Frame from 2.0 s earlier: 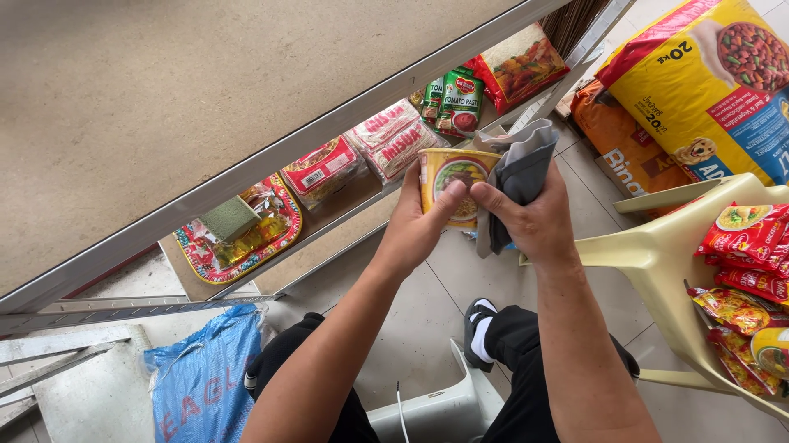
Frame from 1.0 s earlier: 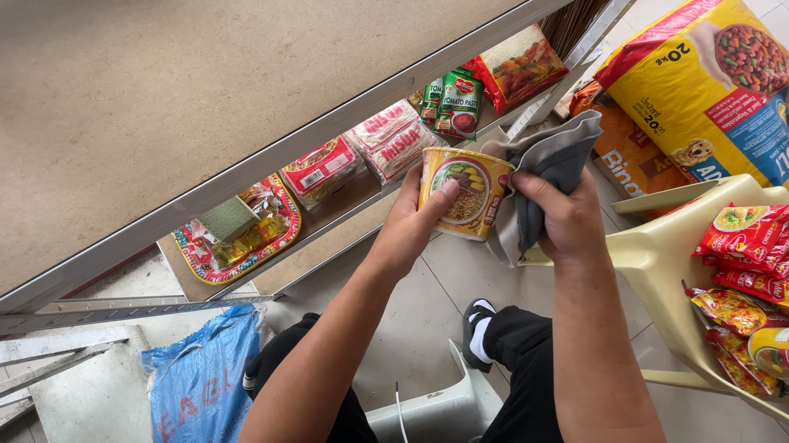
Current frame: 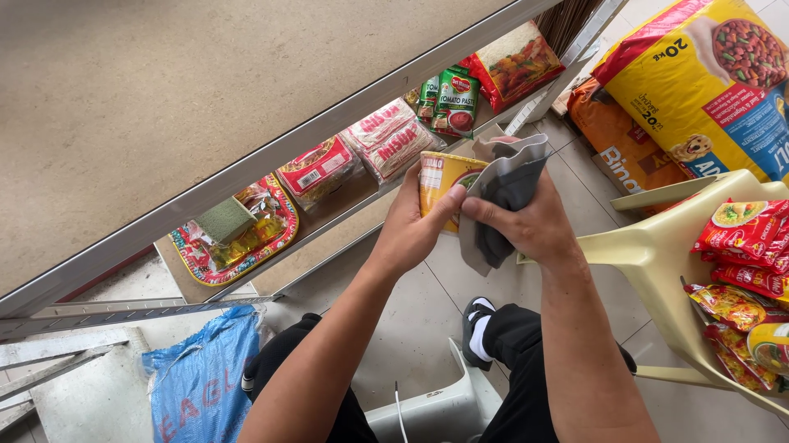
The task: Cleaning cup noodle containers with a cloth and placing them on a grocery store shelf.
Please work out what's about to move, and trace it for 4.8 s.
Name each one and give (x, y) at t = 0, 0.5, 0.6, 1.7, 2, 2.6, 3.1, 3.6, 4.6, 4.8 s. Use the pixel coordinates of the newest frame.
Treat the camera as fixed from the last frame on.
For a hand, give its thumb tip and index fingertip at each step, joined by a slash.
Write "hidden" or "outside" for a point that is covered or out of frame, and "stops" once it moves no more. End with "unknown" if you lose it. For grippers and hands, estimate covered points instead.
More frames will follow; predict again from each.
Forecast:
yellow cup noodle container: (452, 191) (448, 189) (450, 188) (456, 192) (454, 188) (449, 193) (449, 195) stops
gray cleaning cloth: (503, 197) (518, 192) (521, 191) (524, 188) (496, 201) (510, 199) (508, 199) (518, 202) (500, 205) (504, 201)
left hand: (463, 193)/(439, 158) (465, 198)/(424, 153) (458, 195)/(422, 157) (476, 218)/(431, 153) (447, 187)/(427, 154) (452, 192)/(436, 163) (446, 182)/(440, 172) (442, 184)/(430, 169) (443, 180)/(436, 172) (447, 185)/(428, 168)
right hand: (467, 201)/(497, 149) (490, 174)/(498, 166) (499, 175)/(506, 160) (507, 185)/(507, 161) (467, 218)/(487, 147) (489, 178)/(493, 179) (481, 178)/(488, 180) (494, 182)/(500, 178) (471, 190)/(476, 186) (482, 179)/(484, 175)

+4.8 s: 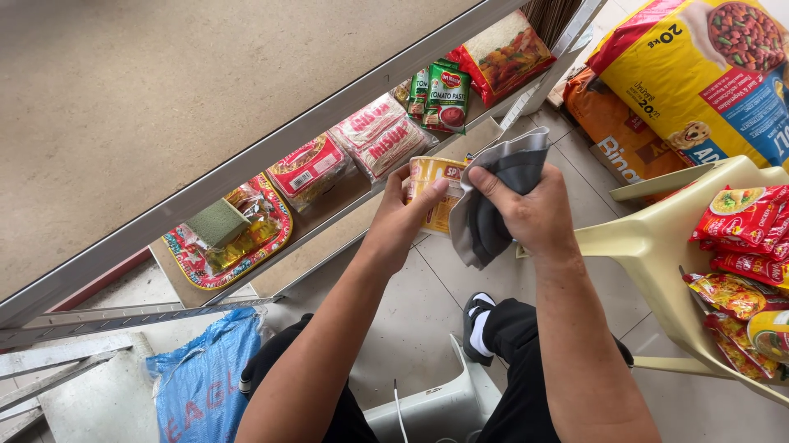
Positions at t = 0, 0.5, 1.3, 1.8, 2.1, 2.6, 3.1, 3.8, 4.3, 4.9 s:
yellow cup noodle container: (440, 196) (425, 187) (435, 200) (438, 201) (445, 198) (427, 193) (441, 202) (447, 194) (450, 188) (433, 178)
gray cleaning cloth: (497, 194) (500, 171) (478, 194) (498, 190) (523, 179) (472, 181) (488, 178) (515, 171) (519, 168) (509, 162)
left hand: (440, 181)/(421, 165) (425, 177)/(424, 157) (438, 178)/(425, 162) (439, 181)/(423, 161) (426, 173)/(427, 162) (412, 169)/(416, 155) (440, 179)/(418, 157) (430, 179)/(427, 159) (428, 170)/(461, 172) (415, 162)/(412, 158)
right hand: (474, 173)/(477, 169) (507, 170)/(505, 137) (445, 216)/(472, 134) (470, 182)/(476, 161) (500, 174)/(499, 156) (455, 222)/(482, 130) (461, 188)/(477, 152) (487, 173)/(497, 154) (523, 147)/(527, 111) (513, 155)/(517, 114)

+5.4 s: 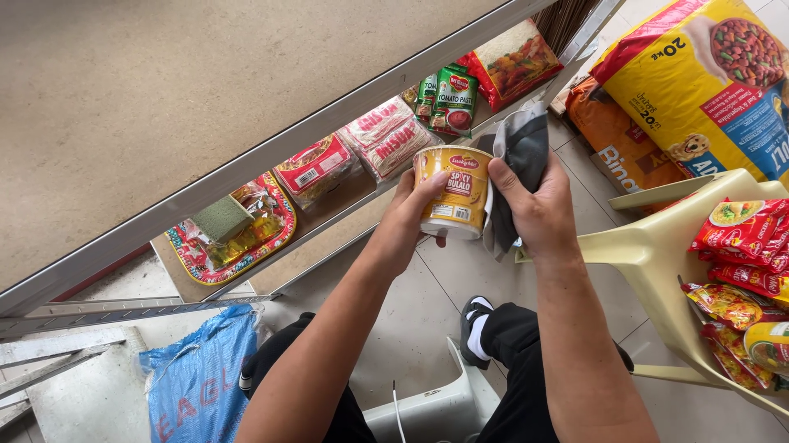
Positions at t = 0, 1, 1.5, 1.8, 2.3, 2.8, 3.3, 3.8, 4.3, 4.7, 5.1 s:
yellow cup noodle container: (454, 191) (457, 198) (453, 186) (442, 186) (455, 197) (457, 198) (439, 176) (447, 192) (454, 197) (442, 186) (448, 195)
gray cleaning cloth: (515, 174) (513, 178) (525, 175) (484, 187) (507, 182) (522, 178) (523, 169) (494, 183) (512, 181) (492, 174) (506, 176)
left hand: (439, 173)/(440, 167) (445, 181)/(445, 165) (426, 169)/(460, 177) (435, 171)/(436, 164) (451, 185)/(438, 163) (445, 185)/(439, 166) (417, 161)/(434, 154) (450, 181)/(431, 154) (463, 198)/(434, 158) (435, 175)/(429, 160) (442, 175)/(431, 154)
right hand: (493, 165)/(501, 149) (495, 178)/(507, 139) (519, 159)/(517, 145) (475, 207)/(483, 151) (491, 177)/(499, 166) (503, 176)/(507, 163) (532, 156)/(518, 147) (463, 205)/(487, 151) (492, 175)/(497, 166) (503, 183)/(501, 139) (479, 187)/(496, 154)

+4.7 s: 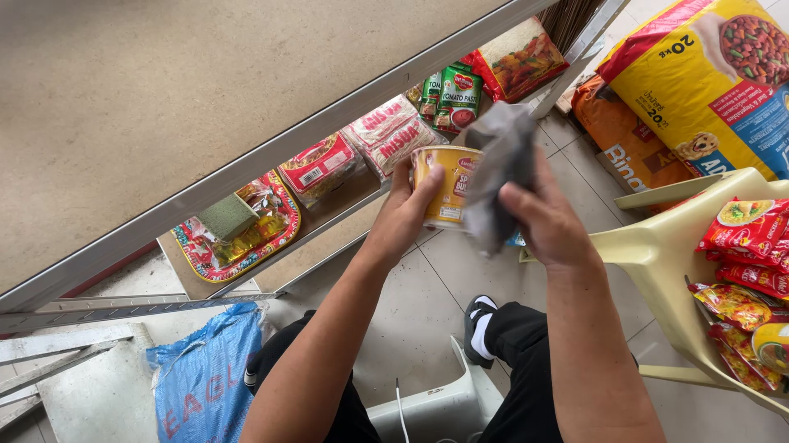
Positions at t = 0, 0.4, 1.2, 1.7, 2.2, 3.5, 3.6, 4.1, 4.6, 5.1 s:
gray cleaning cloth: (498, 174) (513, 176) (530, 177) (487, 185) (493, 180) (500, 180) (498, 181) (516, 184) (482, 188) (505, 179)
left hand: (441, 175)/(435, 159) (448, 175)/(437, 153) (465, 202)/(446, 163) (433, 171)/(412, 143) (442, 176)/(430, 157) (457, 177)/(434, 164) (462, 181)/(437, 168) (460, 188)/(437, 161) (433, 170)/(429, 151) (455, 179)/(432, 162)
right hand: (509, 183)/(508, 139) (485, 187)/(502, 154) (507, 183)/(510, 158) (476, 220)/(491, 140) (471, 217)/(487, 153) (476, 186)/(487, 157) (480, 185)/(491, 159) (494, 178)/(495, 160) (477, 209)/(492, 146) (478, 180)/(489, 154)

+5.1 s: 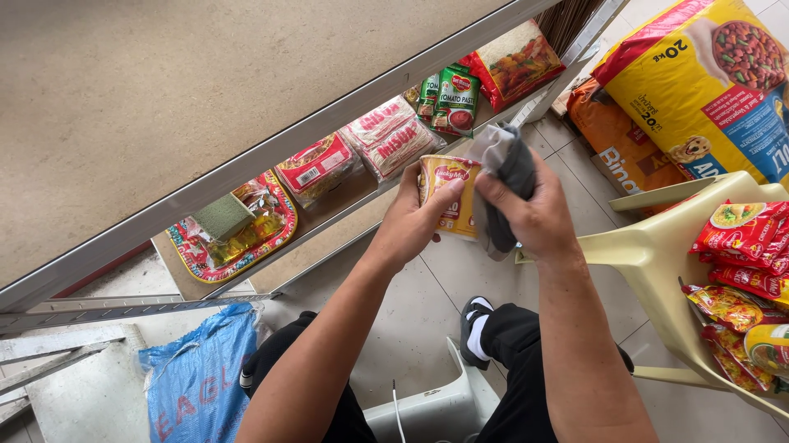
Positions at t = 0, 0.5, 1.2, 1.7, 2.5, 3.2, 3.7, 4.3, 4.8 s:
yellow cup noodle container: (452, 196) (447, 184) (453, 196) (441, 183) (448, 185) (452, 192) (439, 184) (454, 195) (439, 183)
gray cleaning cloth: (504, 182) (516, 171) (511, 178) (480, 187) (524, 172) (515, 174) (478, 187) (516, 178) (476, 187)
left hand: (455, 182)/(430, 164) (429, 170)/(429, 155) (463, 190)/(439, 175) (416, 159)/(439, 166) (429, 169)/(436, 162) (453, 180)/(436, 166) (419, 160)/(439, 160) (455, 176)/(440, 166) (433, 161)/(443, 163)
right hand: (478, 183)/(488, 157) (537, 163)/(509, 149) (489, 178)/(496, 159) (472, 224)/(490, 145) (500, 174)/(505, 152) (491, 172)/(498, 150) (478, 221)/(484, 144) (492, 173)/(500, 155) (459, 230)/(486, 144)

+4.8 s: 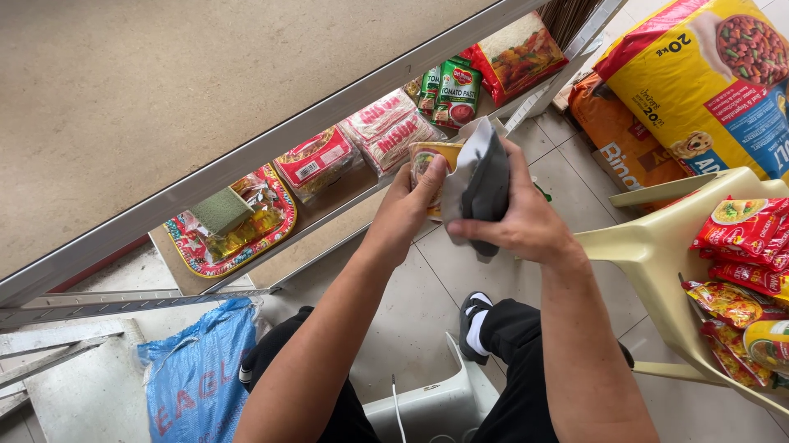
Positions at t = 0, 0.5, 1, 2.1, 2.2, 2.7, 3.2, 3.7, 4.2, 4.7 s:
yellow cup noodle container: (440, 181) (453, 189) (440, 182) (454, 178) (453, 177) (441, 172) (444, 179) (463, 190) (451, 180) (458, 182)
gray cleaning cloth: (477, 183) (513, 178) (478, 188) (503, 185) (502, 183) (473, 185) (480, 188) (527, 174) (490, 215) (508, 221)
left hand: (434, 158)/(444, 160) (453, 172)/(442, 164) (436, 161)/(437, 160) (429, 158)/(433, 152) (431, 159)/(432, 152) (423, 155)/(448, 158) (442, 164)/(438, 154) (467, 193)/(439, 151) (480, 229)/(430, 145) (467, 224)/(436, 144)
right hand: (460, 227)/(487, 140) (483, 175)/(495, 159) (473, 214)/(487, 150) (476, 186)/(487, 152) (482, 177)/(491, 152) (453, 218)/(496, 131) (460, 208)/(491, 133) (525, 152)/(517, 149) (485, 227)/(464, 187) (508, 222)/(492, 208)

